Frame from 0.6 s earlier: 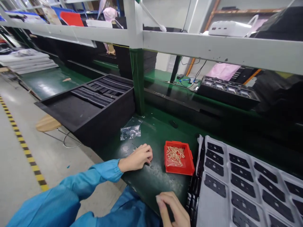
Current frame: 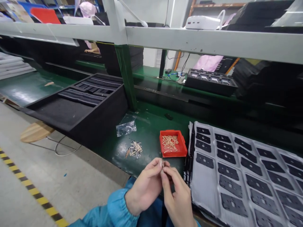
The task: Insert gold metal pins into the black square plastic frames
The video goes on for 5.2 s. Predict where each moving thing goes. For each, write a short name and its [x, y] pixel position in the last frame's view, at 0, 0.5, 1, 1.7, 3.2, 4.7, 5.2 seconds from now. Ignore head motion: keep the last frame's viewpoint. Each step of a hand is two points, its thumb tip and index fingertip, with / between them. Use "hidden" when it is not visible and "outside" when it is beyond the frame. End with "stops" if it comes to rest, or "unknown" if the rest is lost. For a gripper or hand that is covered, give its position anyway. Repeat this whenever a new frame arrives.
black square plastic frame: [205, 161] [205, 161] [205, 161] [207, 159] [190, 181] [187, 189] [195, 208]
gold metal pin: [162, 163] [163, 168] [161, 158] [254, 217] [195, 182] hidden hidden
left hand: [164, 164]/[161, 165] [160, 167]/[163, 169] [155, 152]/[157, 155] [203, 161]/[204, 153] [194, 186]/[194, 181] [175, 178]/[182, 187] [188, 207]/[197, 209]
right hand: [164, 175]/[159, 171] [163, 177]/[158, 174] [165, 160]/[165, 155] [261, 223]/[254, 222] [203, 181]/[200, 186] [199, 189]/[208, 187] [206, 206]/[203, 210]

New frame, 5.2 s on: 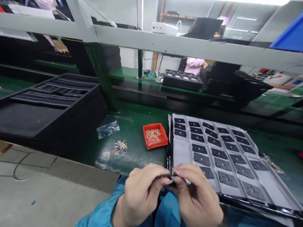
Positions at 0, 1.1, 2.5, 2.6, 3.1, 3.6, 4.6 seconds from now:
black square plastic frame: [169, 177] [176, 197] hidden hidden hidden hidden hidden
left hand: [164, 177]/[170, 175] [168, 197]/[179, 197] [137, 121]/[136, 118] [126, 136]/[126, 135] [125, 137]/[123, 139] [122, 132]/[119, 135] [118, 136]/[119, 131]
right hand: [178, 173]/[174, 174] [187, 192]/[184, 205] [153, 174]/[150, 174] [144, 181]/[140, 181] [139, 175]/[134, 175] [123, 141]/[122, 144] [127, 144]/[127, 147]

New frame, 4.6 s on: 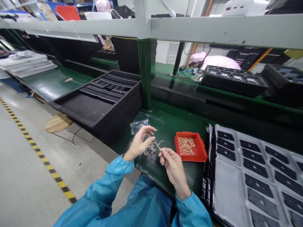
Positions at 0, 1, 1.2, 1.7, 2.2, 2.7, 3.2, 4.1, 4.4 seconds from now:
black square plastic frame: [273, 225] [273, 225] [273, 225] [273, 225] [273, 223] outside outside [249, 218] outside
gold metal pin: [158, 147] [181, 159] [175, 156] [192, 164] hidden outside outside [246, 215] hidden
left hand: [155, 139]/[155, 133] [189, 162]/[187, 160] [164, 141]/[168, 145] [188, 161]/[190, 152] [263, 224]/[260, 210] outside outside [234, 205]/[238, 218] [236, 204]/[234, 224]
right hand: [163, 150]/[160, 151] [182, 166]/[176, 161] [185, 170]/[180, 165] [199, 168]/[194, 168] unknown

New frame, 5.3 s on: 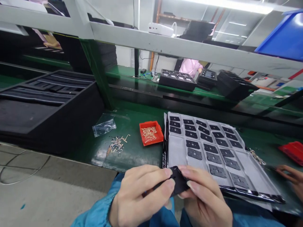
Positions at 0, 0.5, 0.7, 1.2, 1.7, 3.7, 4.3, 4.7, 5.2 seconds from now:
black square plastic frame: [175, 181] [169, 177] [165, 171] [166, 169] [173, 173] hidden hidden hidden hidden
gold metal pin: hidden hidden hidden hidden hidden [128, 135] [140, 149] [134, 150] [118, 148]
left hand: [165, 190]/[170, 186] [158, 173]/[166, 177] [156, 166]/[161, 172] [158, 162]/[161, 167] [166, 179]/[172, 180] [129, 134]/[129, 138] [143, 143]/[140, 147] [135, 141]/[133, 146] [118, 137]/[116, 141]
right hand: [184, 187]/[189, 186] [180, 174]/[177, 181] [177, 174]/[176, 177] [177, 163]/[178, 157] [180, 173]/[177, 179] [144, 159]/[141, 161] [142, 152]/[140, 160] [136, 150]/[135, 157] [122, 144]/[121, 150]

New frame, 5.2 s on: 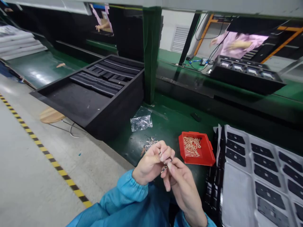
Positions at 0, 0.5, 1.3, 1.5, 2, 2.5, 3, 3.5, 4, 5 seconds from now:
black square plastic frame: [236, 158] [236, 158] [236, 158] [236, 158] [236, 158] [236, 158] [236, 158] [240, 158] [232, 194] [204, 198]
gold metal pin: [164, 167] [149, 142] [163, 158] [166, 161] [171, 168] [187, 171] [188, 167] hidden hidden hidden
gold metal pin: hidden [165, 150] [174, 138] stops
left hand: [169, 155]/[161, 154] [152, 138]/[147, 140] [168, 151]/[157, 150] [171, 155]/[159, 153] [178, 162]/[166, 157] [183, 166]/[184, 166] [187, 163]/[188, 167] [236, 157]/[242, 152] [255, 213]/[248, 215] [212, 199]/[215, 212]
right hand: [169, 163]/[164, 166] [164, 154]/[166, 150] [167, 163]/[162, 165] [170, 166]/[165, 170] [175, 172]/[170, 175] [182, 177]/[179, 175] [192, 168]/[190, 161] outside [265, 212]/[255, 209] [216, 202]/[213, 207]

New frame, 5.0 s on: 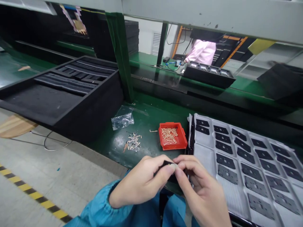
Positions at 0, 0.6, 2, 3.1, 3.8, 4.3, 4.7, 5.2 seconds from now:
black square plastic frame: [169, 169] [172, 172] [176, 178] [179, 189] [203, 220] [199, 218] [194, 216] outside
left hand: [172, 166]/[176, 177] [168, 165]/[171, 175] [167, 170]/[171, 185] [172, 180]/[175, 200] outside outside outside outside
right hand: [177, 168]/[175, 173] [181, 164]/[187, 156] [179, 172]/[188, 160] [188, 191]/[195, 189] outside/[214, 225] [203, 216]/[199, 225] [199, 214]/outside outside

